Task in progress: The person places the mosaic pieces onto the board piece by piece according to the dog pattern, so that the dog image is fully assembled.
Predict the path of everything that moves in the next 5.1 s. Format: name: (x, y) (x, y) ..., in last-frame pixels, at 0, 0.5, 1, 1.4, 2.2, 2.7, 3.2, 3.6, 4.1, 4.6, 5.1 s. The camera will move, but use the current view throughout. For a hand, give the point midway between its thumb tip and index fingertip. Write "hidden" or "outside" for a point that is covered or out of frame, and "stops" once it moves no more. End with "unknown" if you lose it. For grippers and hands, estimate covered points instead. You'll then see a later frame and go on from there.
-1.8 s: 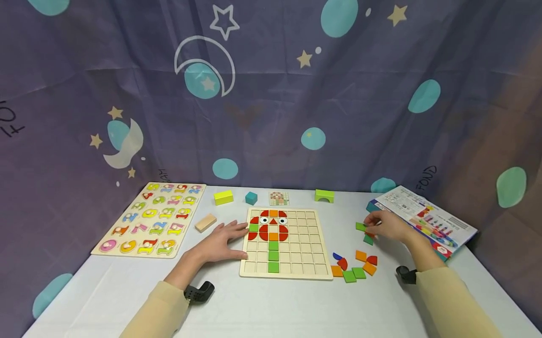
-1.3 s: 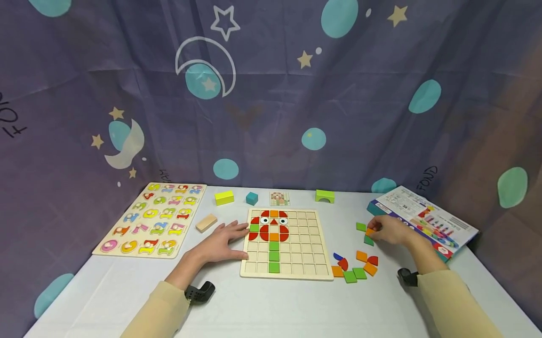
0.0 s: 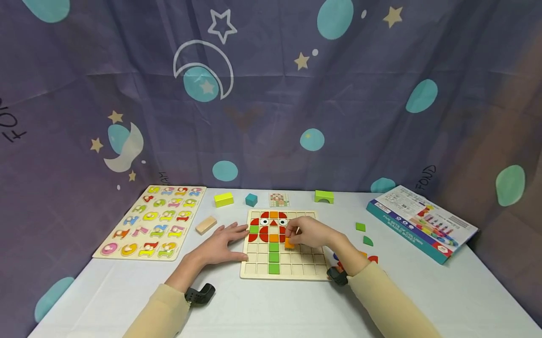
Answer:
orange square tile: (363, 254) (363, 254) (363, 254) (363, 254) (363, 254) (360, 255) (344, 250) (310, 251) (288, 256) stops
right hand: (296, 241) (291, 245) (299, 240) (324, 237) (364, 254) (366, 258) (350, 249) (317, 250) (295, 254) (292, 256) (298, 250)

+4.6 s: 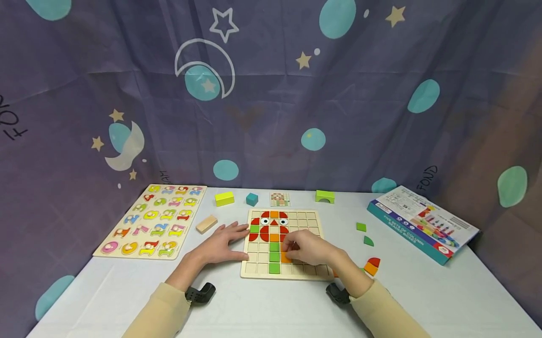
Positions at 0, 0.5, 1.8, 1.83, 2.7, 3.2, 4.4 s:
orange square tile: (371, 269) (371, 269) (371, 269) (371, 269) (368, 261) (357, 253) (297, 246)
right hand: (292, 256) (299, 249) (371, 265) (372, 266) (373, 264) (362, 252) (304, 244)

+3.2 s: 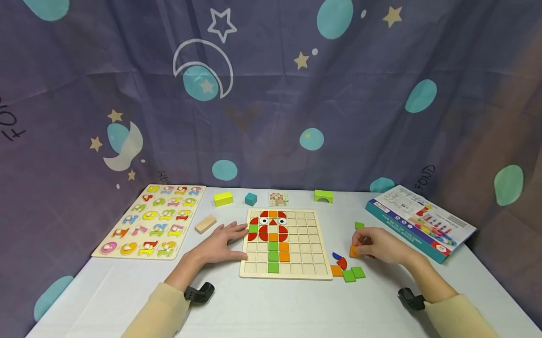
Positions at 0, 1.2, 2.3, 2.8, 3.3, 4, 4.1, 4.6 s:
orange square tile: (355, 252) (296, 245) stops
orange square tile: (336, 270) (336, 270) (336, 270) (336, 270) (336, 271) (331, 256) (324, 254) (303, 250)
right hand: (360, 251) (303, 243) (328, 253) (343, 270) (341, 273) (337, 255) (330, 252) (310, 248)

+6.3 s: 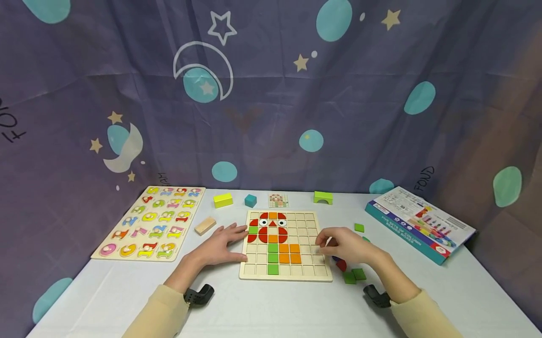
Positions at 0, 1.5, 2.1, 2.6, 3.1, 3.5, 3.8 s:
right hand: (326, 251) (348, 261) (365, 247) (375, 241) (370, 244) stops

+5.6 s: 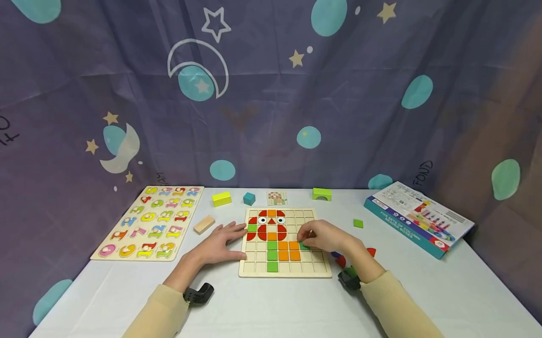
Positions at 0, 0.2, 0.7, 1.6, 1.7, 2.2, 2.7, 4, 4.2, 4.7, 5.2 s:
green square tile: (358, 223) (358, 223) (358, 223) (358, 223) (358, 223) (358, 223) (353, 226) (306, 255) stops
right hand: (308, 244) (310, 244) (317, 241) (352, 225) (355, 224) (363, 222) (358, 224) (312, 253) (313, 254) (320, 252) (340, 262)

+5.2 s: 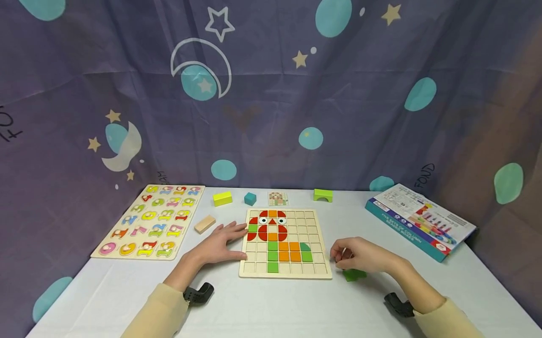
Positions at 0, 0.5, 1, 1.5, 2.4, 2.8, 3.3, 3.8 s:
green square tile: (350, 275) (350, 275) (348, 274) (349, 273) (315, 264) (307, 265) stops
right hand: (341, 264) (354, 275) (352, 277) (353, 276) (320, 262) (313, 263) stops

